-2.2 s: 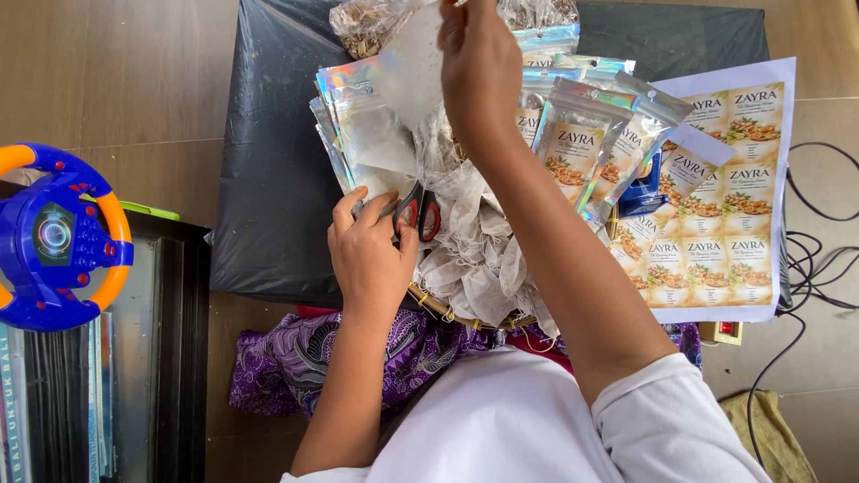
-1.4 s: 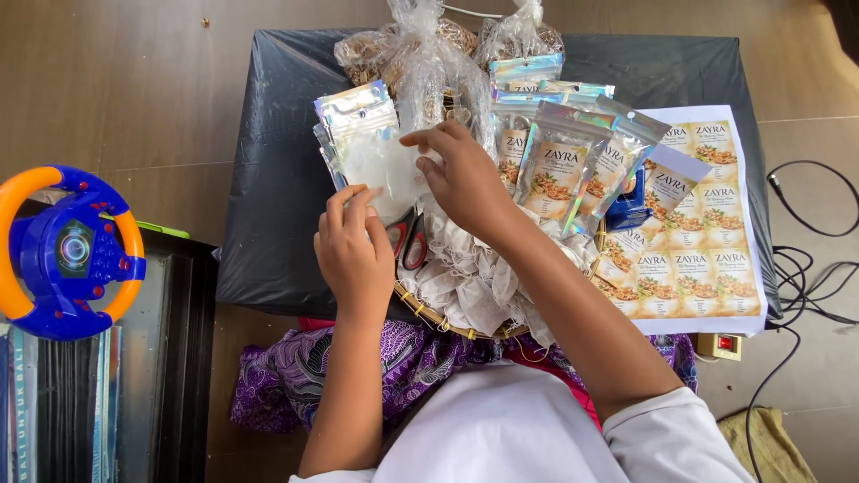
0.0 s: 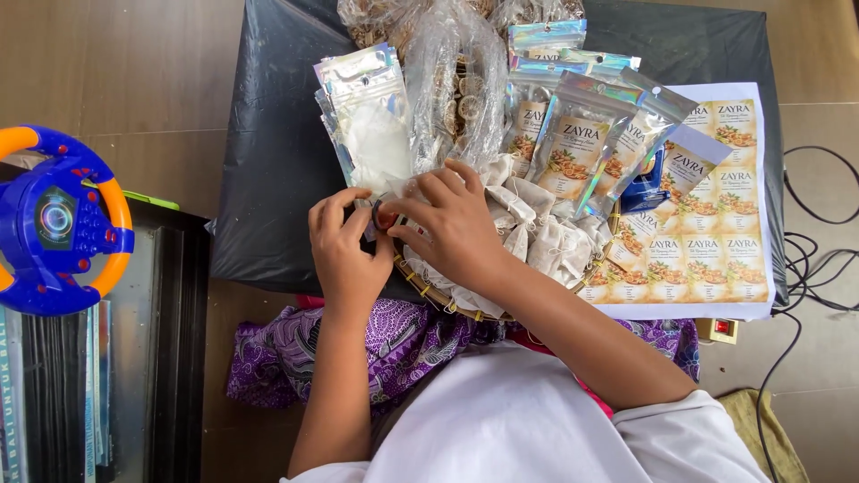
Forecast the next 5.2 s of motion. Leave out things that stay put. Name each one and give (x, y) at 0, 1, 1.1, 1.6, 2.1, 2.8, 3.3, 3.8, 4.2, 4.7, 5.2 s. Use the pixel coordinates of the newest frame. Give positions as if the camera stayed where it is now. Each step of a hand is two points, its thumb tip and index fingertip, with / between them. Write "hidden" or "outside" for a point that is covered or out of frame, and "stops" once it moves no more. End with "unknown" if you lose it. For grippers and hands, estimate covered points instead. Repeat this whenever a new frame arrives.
small frosted plastic sachet: (377, 145) (429, 146) (427, 147) (412, 141) (379, 155) (374, 158) (374, 157) (386, 148) (466, 129) (485, 129) (517, 174)
left hand: (376, 224)/(381, 223) (394, 217)/(385, 217) (387, 219)/(380, 216) (386, 224)/(375, 206) (371, 203)/(362, 210) (368, 203)/(366, 209) (353, 224)/(353, 230) (352, 269)/(351, 270) (468, 195)/(449, 166) (487, 124)/(483, 127) (537, 162)/(520, 166)
right hand: (385, 228)/(391, 210) (458, 167)/(448, 115) (454, 173)/(443, 120) (430, 188)/(437, 111) (392, 207)/(371, 127) (392, 216)/(368, 129) (390, 204)/(372, 125) (399, 182)/(389, 118) (489, 163)/(497, 90) (544, 180)/(534, 149) (549, 158)/(561, 151)

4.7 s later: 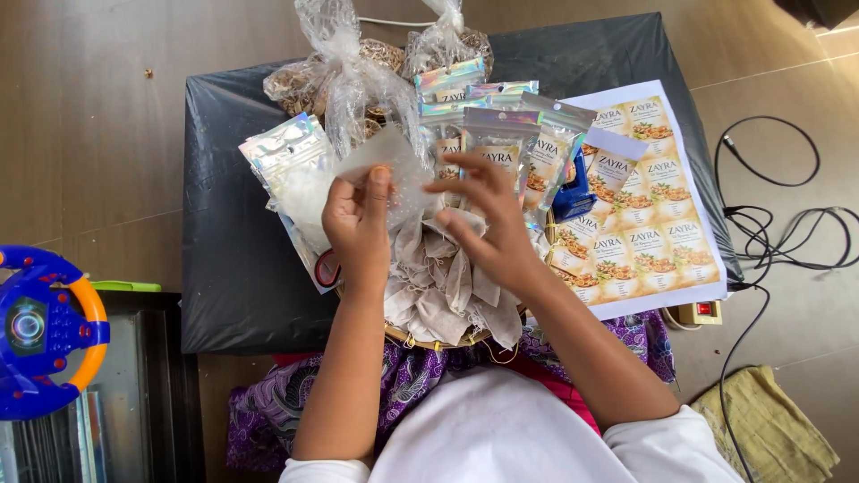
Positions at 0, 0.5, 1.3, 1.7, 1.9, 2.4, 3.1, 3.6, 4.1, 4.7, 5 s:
small frosted plastic sachet: (389, 174) (424, 210) (416, 185) (414, 185) (414, 184) (413, 186) (409, 196) (407, 200) (405, 193) (413, 189) (423, 202)
white tea bag: hidden hidden hidden hidden hidden (481, 280) (491, 258) (447, 259) (473, 168) (478, 206) (470, 184)
left hand: (384, 172)/(386, 174) (439, 196)/(426, 202) (407, 193)/(394, 208) (409, 191)/(396, 204) (407, 191)/(396, 204) (403, 192)/(393, 205) (403, 194)/(394, 206) (401, 195)/(393, 204) (394, 192)/(388, 203) (407, 195)/(399, 212) (424, 207)/(411, 218)
right hand: (436, 215)/(426, 188) (449, 191)/(456, 184) (501, 323)/(486, 275) (479, 312)/(474, 286) (466, 268)/(459, 240) (484, 285)/(466, 262) (483, 262)/(473, 243) (445, 262)/(437, 242) (469, 176)/(465, 157) (467, 211)/(476, 189) (470, 189)/(486, 175)

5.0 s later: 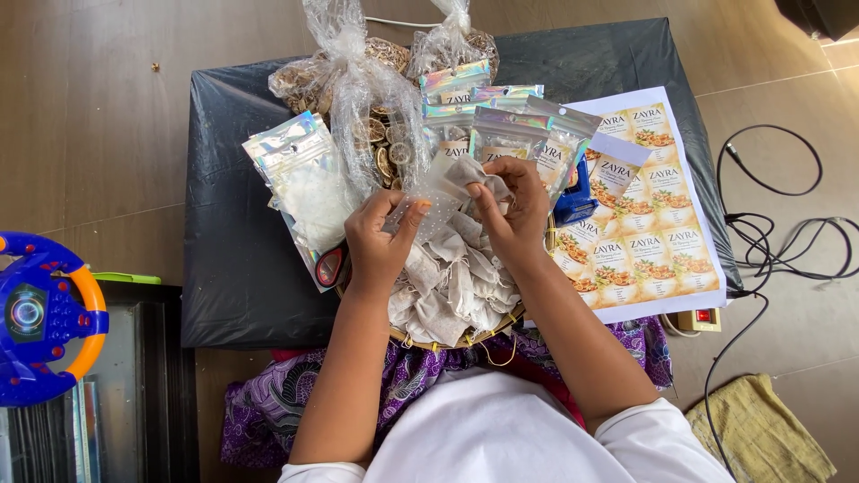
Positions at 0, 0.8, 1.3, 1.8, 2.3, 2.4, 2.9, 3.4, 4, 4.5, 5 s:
small frosted plastic sachet: (427, 196) (429, 202) (428, 194) (429, 194) (430, 196) (433, 200) (439, 197) (405, 193) (332, 181) (318, 172) (329, 168)
white tea bag: (474, 180) (473, 191) (475, 202) (468, 193) (462, 185) (461, 184) hidden hidden hidden hidden hidden
left hand: (427, 201)/(414, 212) (437, 206)/(428, 201) (431, 206)/(419, 197) (435, 209)/(422, 198) (431, 204)/(425, 203) (431, 205)/(430, 204) (464, 261)/(454, 214) (402, 200)/(404, 185) (324, 186)/(297, 169) (324, 178)/(304, 166) (336, 177)/(321, 161)
right hand: (474, 185)/(491, 171) (461, 191)/(461, 187) (449, 201)/(449, 185) (445, 204)/(445, 198) (444, 201)/(443, 195) (449, 197)/(453, 195) (465, 197)/(457, 194) (445, 185)/(431, 154) (407, 169)/(386, 133) (407, 173)/(393, 124) (409, 176)/(395, 167)

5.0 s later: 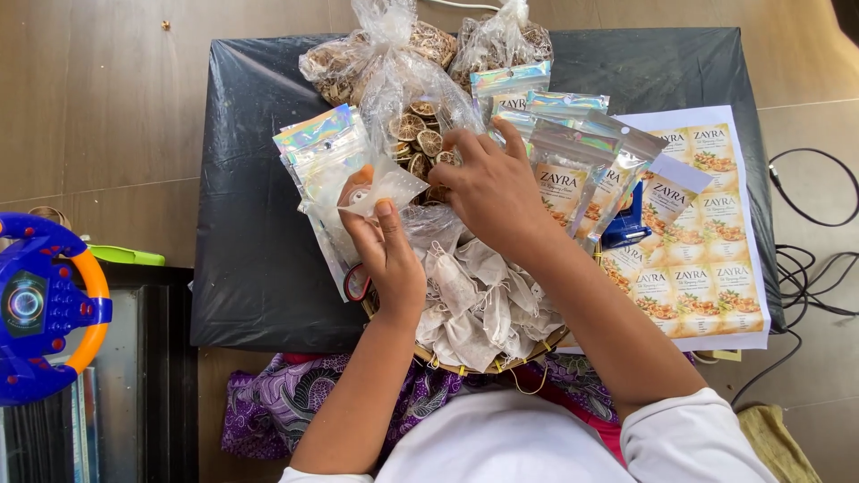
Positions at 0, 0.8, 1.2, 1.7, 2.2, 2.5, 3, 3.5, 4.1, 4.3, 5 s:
small frosted plastic sachet: (381, 190) (390, 192) (408, 197) (468, 211) (479, 212) (477, 211) (483, 216) (489, 209) (492, 219) (495, 222) (487, 232)
dried citrus slice: hidden (443, 176) (459, 170) (520, 179) (519, 203) (515, 205) (495, 214) (487, 220) (484, 225) (486, 234) (484, 246)
left hand: (389, 202)/(372, 181) (393, 211)/(383, 203) (405, 213)/(395, 201) (460, 231)/(414, 185) (469, 230)/(441, 190) (468, 228)/(438, 190) (477, 230)/(457, 198) (461, 222)/(463, 209) (473, 236)/(474, 207) (491, 241)/(478, 215) (478, 235)/(470, 231)
right hand: (455, 194)/(443, 184) (459, 160)/(455, 154) (460, 170)/(458, 164) (537, 178)/(535, 165) (513, 216)/(522, 185) (510, 213)/(527, 179) (494, 225)/(508, 201) (499, 216)/(513, 210) (496, 218)/(508, 212) (495, 226)/(508, 219) (506, 225)/(537, 191)

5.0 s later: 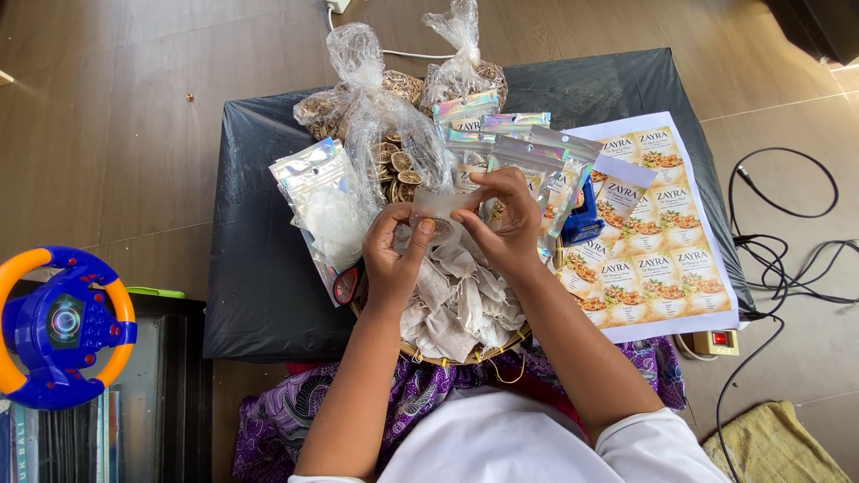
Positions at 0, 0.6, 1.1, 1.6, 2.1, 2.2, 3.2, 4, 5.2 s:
small frosted plastic sachet: (438, 217) (443, 204) (432, 213) (424, 209) (429, 211) (431, 211) (427, 223) (436, 193) (418, 215)
dried citrus slice: (436, 229) (449, 209) (438, 214) (426, 218) (429, 219) (431, 218) (424, 224) hidden (416, 217)
left hand: (429, 220)/(425, 219) (391, 209)/(391, 211) (419, 213)/(416, 215) (404, 209)/(403, 210) (408, 206)/(408, 195) (407, 206)/(410, 198) (399, 208)/(400, 210) (443, 241)/(423, 190) (431, 223)/(427, 210)
right hand: (453, 210)/(473, 179) (466, 195)/(473, 193) (448, 205)/(459, 179) (451, 199)/(455, 187) (453, 192)/(446, 180) (455, 191)/(448, 181) (445, 212)/(443, 203) (430, 231)/(441, 195) (439, 218)/(431, 220)

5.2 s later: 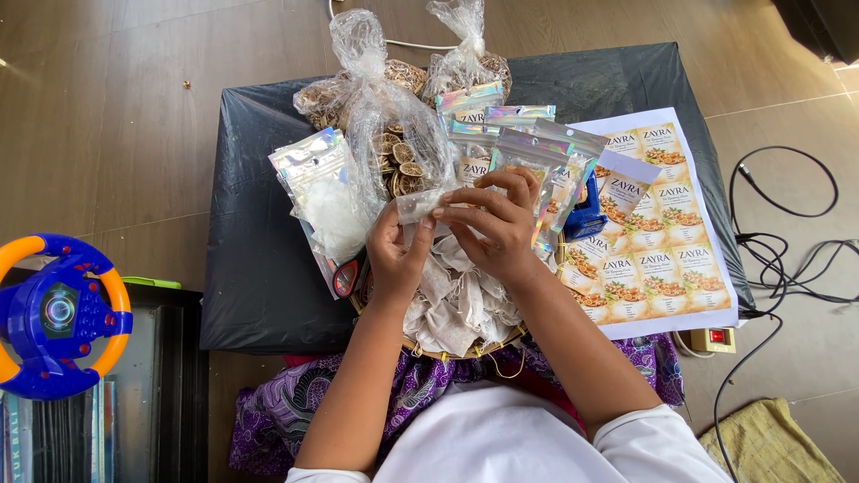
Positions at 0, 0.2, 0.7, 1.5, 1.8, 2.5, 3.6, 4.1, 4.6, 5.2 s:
small frosted plastic sachet: (421, 207) (424, 208) (433, 219) (500, 238) (537, 245) (585, 269) (587, 269) (506, 212) (434, 204) (444, 210)
dried citrus slice: (420, 209) (420, 210) hidden hidden hidden hidden hidden (498, 209) (433, 204) (441, 211)
left hand: (434, 216)/(430, 203) (432, 222)/(432, 204) (434, 218)/(437, 204) (491, 238)/(492, 229) (533, 244)/(532, 235) (594, 271)/(583, 264) (594, 272)/(580, 270) (499, 212)/(501, 202) (423, 209)/(426, 196) (435, 216)/(436, 196)
right hand: (443, 211)/(436, 212) (447, 207)/(437, 211) (480, 190)/(478, 169) (535, 228)/(534, 203) (624, 209)/(621, 206) (606, 200)/(602, 210) (601, 227)/(604, 232) (582, 227)/(583, 227) (474, 206)/(471, 203) (456, 229)/(476, 180)

